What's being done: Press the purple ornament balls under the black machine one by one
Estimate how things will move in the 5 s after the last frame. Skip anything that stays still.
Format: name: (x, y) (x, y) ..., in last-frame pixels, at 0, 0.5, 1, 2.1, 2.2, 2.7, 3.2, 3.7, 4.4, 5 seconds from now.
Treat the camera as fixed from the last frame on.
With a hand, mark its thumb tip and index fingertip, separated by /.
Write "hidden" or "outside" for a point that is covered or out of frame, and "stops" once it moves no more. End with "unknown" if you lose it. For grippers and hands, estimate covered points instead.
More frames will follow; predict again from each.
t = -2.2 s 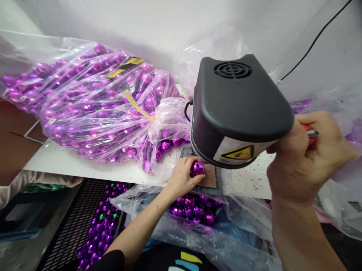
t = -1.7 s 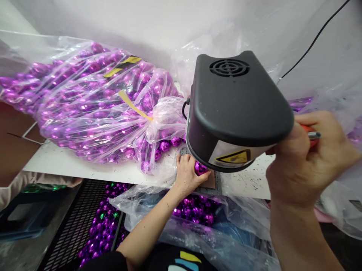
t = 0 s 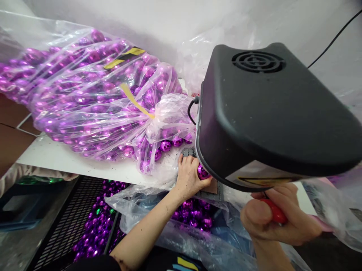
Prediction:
purple faceted ornament ball: (203, 172) (203, 171) (201, 214) hidden hidden hidden hidden hidden hidden hidden
purple faceted ornament ball: hidden hidden hidden (182, 172) (182, 173) (188, 172) (195, 167) (201, 172) stops
red press lever handle: (273, 211) (303, 190) (353, 156) (354, 155) (354, 154) (349, 134) (348, 129) (346, 129) (310, 208) (278, 212)
left hand: (212, 177)/(204, 168) (211, 178)/(207, 165) (205, 220)/(205, 189) (178, 171)/(181, 162) (178, 168)/(182, 164) (184, 169)/(188, 159) (198, 172)/(194, 158) (207, 179)/(202, 163) (210, 178)/(207, 167) (210, 178)/(207, 167)

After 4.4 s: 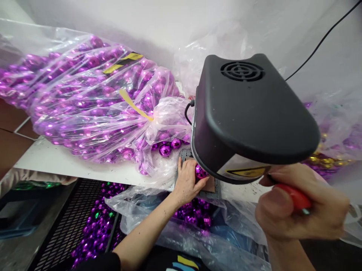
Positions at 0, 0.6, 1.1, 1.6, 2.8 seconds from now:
red press lever handle: (293, 198) (268, 205) (264, 203) (261, 202) (259, 201)
right hand: (261, 183)/(264, 176) (250, 191)/(248, 188) (245, 192)/(245, 187) (244, 193)/(243, 187) (241, 188)/(240, 183)

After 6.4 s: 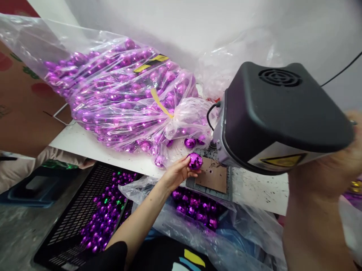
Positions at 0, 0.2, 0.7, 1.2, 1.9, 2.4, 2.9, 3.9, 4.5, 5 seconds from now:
purple faceted ornament ball: (195, 162) (203, 165) (213, 171) (216, 170) (215, 171) (215, 171) (216, 169) hidden hidden hidden
purple faceted ornament ball: (190, 142) (190, 142) (190, 142) (190, 142) (190, 142) (190, 142) (190, 142) (189, 148) (208, 168) (214, 171)
red press lever handle: (352, 126) (351, 130) (354, 129) (361, 145) (289, 205) (283, 204) (309, 200) outside (350, 129) (350, 128)
left hand: (191, 158)/(197, 158) (206, 164)/(205, 159) (217, 176)/(215, 164) (220, 176)/(221, 167) (221, 178)/(221, 170) (221, 178)/(221, 167) (221, 177)/(220, 163) (196, 152)/(191, 140) (215, 174)/(211, 161) (219, 176)/(219, 166)
right hand: (327, 113)/(309, 128) (330, 110)/(305, 128) (346, 108)/(309, 130) (328, 128)/(307, 136) (269, 190)/(267, 186) (263, 192)/(263, 189) (285, 179)/(283, 175) (332, 129)/(306, 141) (314, 112)/(306, 129) (313, 113)/(305, 129)

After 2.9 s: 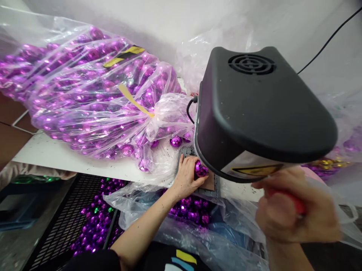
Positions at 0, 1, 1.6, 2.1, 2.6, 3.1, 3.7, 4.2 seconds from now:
purple faceted ornament ball: (176, 141) (173, 148) (195, 168) (201, 169) (201, 170) (201, 170) (201, 170) (201, 173)
red press lever handle: (287, 200) (337, 148) (323, 122) (324, 120) (314, 184) (269, 204) (251, 196) (312, 177)
left hand: (207, 176)/(206, 162) (180, 153)/(174, 140) (201, 174)/(197, 160) (206, 174)/(205, 164) (206, 177)/(205, 165) (207, 176)/(204, 165) (207, 177)/(203, 165) (204, 179)/(204, 166)
right hand: (264, 179)/(262, 175) (306, 124)/(281, 136) (287, 104)/(281, 124) (287, 106)/(280, 123) (298, 174)/(285, 158) (249, 192)/(248, 188) (238, 185)/(237, 187) (293, 169)/(278, 157)

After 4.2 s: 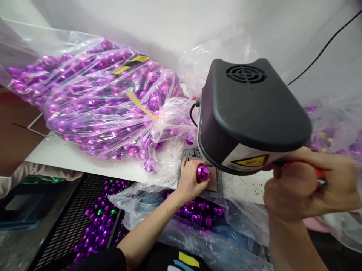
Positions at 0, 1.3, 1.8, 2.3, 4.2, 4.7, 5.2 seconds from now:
left hand: (206, 180)/(206, 167) (96, 125)/(90, 123) (130, 127)/(120, 115) (127, 138)/(124, 126) (184, 217)/(186, 210) (164, 229)/(165, 232) (167, 218)/(166, 223)
right hand: (288, 164)/(275, 155) (169, 180)/(173, 167) (150, 109)/(153, 109) (136, 153)/(139, 140) (212, 217)/(214, 208) (190, 204)/(193, 198) unknown

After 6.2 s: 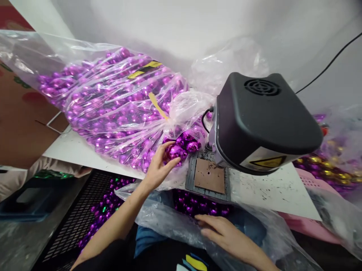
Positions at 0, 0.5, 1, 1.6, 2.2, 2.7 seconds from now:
purple faceted ornament ball: (175, 153) (198, 189) (205, 173) (198, 165) (211, 172) (212, 172)
left hand: (181, 159)/(177, 143) (198, 188)/(199, 180) (209, 178)/(205, 165) (197, 164)/(197, 159) (216, 177)/(212, 165) (218, 176)/(214, 165)
right hand: (201, 228)/(195, 217) (199, 195)/(199, 180) (228, 201)/(225, 188) (229, 210)/(224, 196) (234, 213)/(228, 197) outside/(338, 113)

